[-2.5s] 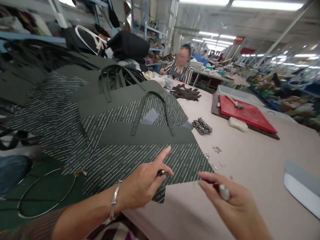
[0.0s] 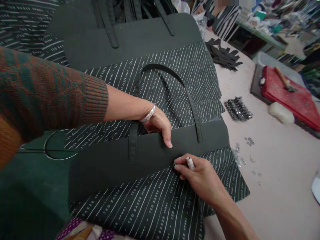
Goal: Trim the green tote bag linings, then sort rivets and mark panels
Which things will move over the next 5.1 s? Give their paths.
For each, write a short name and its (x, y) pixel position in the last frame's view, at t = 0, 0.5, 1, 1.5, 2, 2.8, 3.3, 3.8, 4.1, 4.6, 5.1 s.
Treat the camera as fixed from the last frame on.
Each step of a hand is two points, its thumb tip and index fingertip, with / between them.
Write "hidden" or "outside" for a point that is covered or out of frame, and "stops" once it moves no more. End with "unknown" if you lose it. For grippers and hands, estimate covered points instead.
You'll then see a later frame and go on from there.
green tote panel with handle and printed lining: (155, 175) (156, 182) (155, 183) (157, 184) (158, 184) (151, 168) (158, 152) (165, 137) (171, 148) (166, 149) (170, 151)
white tape-wrapped hand tool: (190, 163) (199, 170) (199, 170) (195, 168) (194, 166) (184, 161) (212, 174) (244, 188) (269, 199) (188, 155) (193, 156)
left hand: (169, 152)/(169, 154) (174, 148)/(172, 153) stops
right hand: (176, 166)/(174, 166) (182, 170)/(181, 173) (180, 170)/(180, 172) (179, 168)/(178, 171) (178, 167)/(177, 170) (174, 163)/(179, 163) (262, 185)/(256, 181) (261, 183)/(256, 183) (251, 173)/(242, 168) (177, 157)/(174, 162) (177, 153)/(172, 154)

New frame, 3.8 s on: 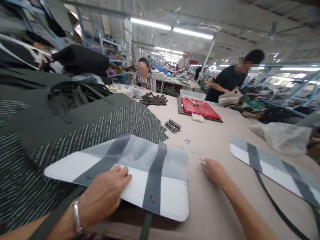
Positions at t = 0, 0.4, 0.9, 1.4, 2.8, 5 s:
green tote panel with handle and printed lining: (133, 172) (136, 181) (124, 182) (129, 183) (127, 179) (132, 185)
white tape-wrapped hand tool: (185, 174) (200, 171) (142, 173) (147, 172) (148, 178) (192, 181)
left hand: (113, 200)/(128, 192) (124, 223)/(132, 199) outside unknown
right hand: (203, 166)/(203, 167) (185, 161)/(185, 162) (135, 179)/(135, 185) (136, 177)/(135, 181) (135, 177)/(134, 180) (186, 156)/(189, 153)

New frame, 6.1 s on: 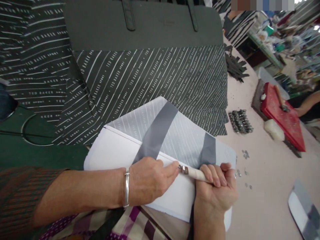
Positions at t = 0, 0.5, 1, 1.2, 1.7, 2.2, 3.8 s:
white tape-wrapped hand tool: (201, 175) (201, 175) (201, 174) (199, 173) (212, 178) (213, 177) (201, 176)
left hand: (170, 180)/(179, 172) (169, 179)/(178, 172) (169, 179)/(179, 171) (169, 179)/(179, 171) (171, 179)/(177, 174) (170, 180)/(178, 173) (168, 180)/(167, 175)
right hand: (233, 168)/(230, 169) (232, 166)/(229, 168) (232, 164)/(228, 165) (231, 164)/(228, 164) (243, 167)/(230, 167) (239, 169)/(228, 168) (230, 158)/(214, 160)

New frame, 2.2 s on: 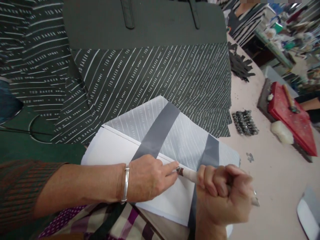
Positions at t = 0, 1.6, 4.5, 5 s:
green tote panel with handle and printed lining: (165, 155) (169, 153) outside outside
white tape-wrapped hand tool: (213, 182) (199, 181) outside outside
left hand: (169, 182)/(177, 175) (166, 182)/(165, 177) unknown
right hand: (240, 174)/(229, 172) (230, 162)/(213, 164) outside unknown

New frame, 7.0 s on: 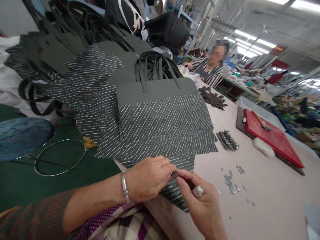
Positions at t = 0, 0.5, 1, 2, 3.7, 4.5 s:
green tote panel with handle and printed lining: (161, 108) (161, 108) (161, 108) (166, 111) (145, 184) (150, 188)
white tape-wrapped hand tool: (198, 191) (194, 193) (186, 174) (179, 149) outside (178, 191)
small strip of metal snap rivets: (174, 174) (172, 177) (171, 166) hidden hidden hidden
left hand: (172, 177)/(173, 178) (169, 179)/(169, 181) (169, 169)/(171, 173) (123, 117)/(121, 118) (152, 140)/(150, 135) (162, 164)/(161, 154)
right hand: (181, 180)/(175, 173) (178, 181)/(174, 176) (176, 166)/(171, 165) (177, 147)/(172, 148) (240, 228)/(237, 222) (164, 186)/(163, 189)

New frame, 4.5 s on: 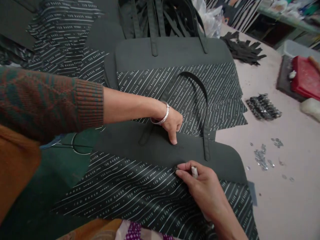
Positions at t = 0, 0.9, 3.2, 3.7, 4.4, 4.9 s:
green tote panel with handle and printed lining: (162, 170) (168, 176) hidden (198, 156) (194, 154) (198, 155)
white tape-wrapped hand tool: (195, 173) (186, 179) hidden (243, 178) (217, 180) (261, 185)
left hand: (173, 145)/(171, 134) (184, 158)/(182, 157) unknown

